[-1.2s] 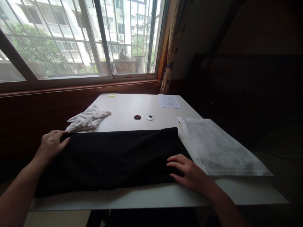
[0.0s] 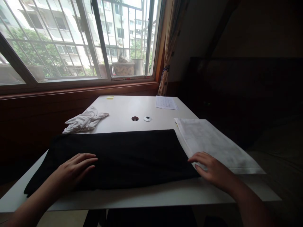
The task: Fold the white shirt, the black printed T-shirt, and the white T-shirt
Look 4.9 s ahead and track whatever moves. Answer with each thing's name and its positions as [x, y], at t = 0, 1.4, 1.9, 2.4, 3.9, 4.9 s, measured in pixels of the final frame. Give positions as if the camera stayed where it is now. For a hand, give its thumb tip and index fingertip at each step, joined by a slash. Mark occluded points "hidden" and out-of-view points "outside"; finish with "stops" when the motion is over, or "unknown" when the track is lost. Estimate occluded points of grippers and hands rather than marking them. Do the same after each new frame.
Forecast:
left hand: [92, 170]/[98, 160] [101, 153]/[106, 142] [100, 157]/[104, 145] [90, 145]/[92, 136] [70, 137]/[64, 134] [66, 138]/[64, 135]
right hand: [194, 166]/[188, 163] [158, 140]/[161, 132] [149, 180]/[141, 162] unknown

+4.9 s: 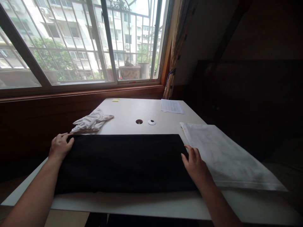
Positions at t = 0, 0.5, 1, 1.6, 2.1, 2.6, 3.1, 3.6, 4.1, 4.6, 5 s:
black T-shirt: [125, 162] [127, 162] [129, 163] [127, 163] [127, 163] [124, 163] [139, 163] [152, 163] stops
left hand: [73, 138]/[72, 135] [109, 163]/[112, 149] [80, 150]/[80, 141] [73, 149]/[72, 142] unknown
right hand: [184, 154]/[185, 147] [185, 154]/[187, 148] [184, 155]/[186, 147] [185, 155]/[185, 147] [186, 155]/[183, 148] [184, 155]/[182, 150] [183, 155]/[180, 152] [183, 154]/[180, 147] [176, 152]/[177, 144] [167, 147]/[169, 136] [171, 147]/[174, 137]

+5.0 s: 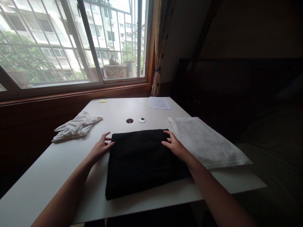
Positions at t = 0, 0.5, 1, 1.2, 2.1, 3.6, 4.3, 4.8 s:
left hand: [116, 141]/[111, 133] [117, 143]/[114, 133] [118, 145]/[120, 137] [119, 146]/[122, 139] [130, 159]/[137, 149] [169, 145]/[169, 135] [149, 169]/[157, 157] [108, 197]/[127, 182]
right hand: [162, 141]/[163, 132] [160, 135]/[166, 126] [166, 129]/[171, 119] [166, 133]/[171, 125] [165, 167]/[157, 158] [182, 171]/[174, 169] [183, 172]/[178, 171] [187, 179]/[177, 169]

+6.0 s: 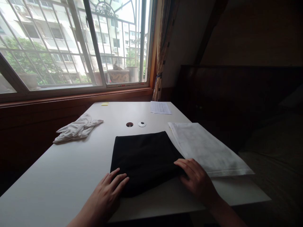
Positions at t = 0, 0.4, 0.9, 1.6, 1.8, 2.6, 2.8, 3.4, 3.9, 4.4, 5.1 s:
black T-shirt: [144, 161] [144, 162] [148, 169] [139, 161] [138, 162] [139, 162] [139, 162] [134, 159] [141, 157] [141, 160] [144, 161]
left hand: [112, 191]/[130, 179] [112, 185]/[125, 180] [86, 174]/[93, 166] [116, 135]/[114, 134] [116, 135]/[114, 134] [118, 138]/[119, 134] [117, 138]/[117, 134] [111, 140]/[109, 137] [120, 142]/[118, 143] [124, 153]/[121, 147] [128, 151]/[126, 139]
right hand: [185, 171]/[175, 163] [185, 169]/[176, 162] [201, 154]/[211, 146] [154, 133]/[157, 128] [157, 134]/[159, 129] [160, 135]/[161, 134] [146, 152]/[149, 150] [155, 172]/[155, 174] [167, 150]/[166, 144] [164, 154]/[166, 143] [167, 151]/[169, 142]

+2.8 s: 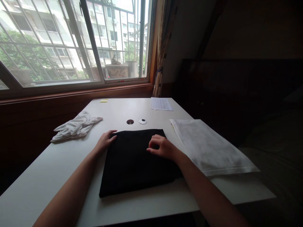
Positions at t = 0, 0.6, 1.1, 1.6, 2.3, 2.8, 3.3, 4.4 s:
black T-shirt: [140, 161] [136, 158] [142, 156] [143, 158] [146, 160] [150, 162] [152, 166] [215, 121]
left hand: [117, 136]/[117, 132] [111, 138]/[109, 136] [121, 141]/[118, 142] [125, 152]/[121, 145] [129, 150]/[127, 137] [131, 144]/[124, 131] [132, 146]/[130, 135] [132, 145]/[129, 135]
right hand: [148, 150]/[151, 149] [158, 171]/[157, 173] [169, 148]/[168, 142] [167, 152]/[168, 141] [170, 149]/[172, 140] [168, 152]/[168, 138] [172, 153]/[165, 139] [225, 94]/[216, 85]

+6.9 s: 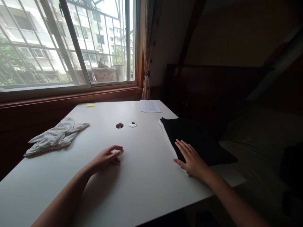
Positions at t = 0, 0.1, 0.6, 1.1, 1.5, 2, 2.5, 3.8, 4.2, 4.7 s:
right hand: [176, 159]/[175, 143] [179, 161]/[178, 146] [190, 167]/[189, 168] [198, 125]/[202, 123] [191, 120]/[193, 116] [190, 121]/[192, 118] [190, 120]/[192, 120] [176, 122]/[178, 120] [158, 127]/[157, 122] [153, 132]/[153, 125]

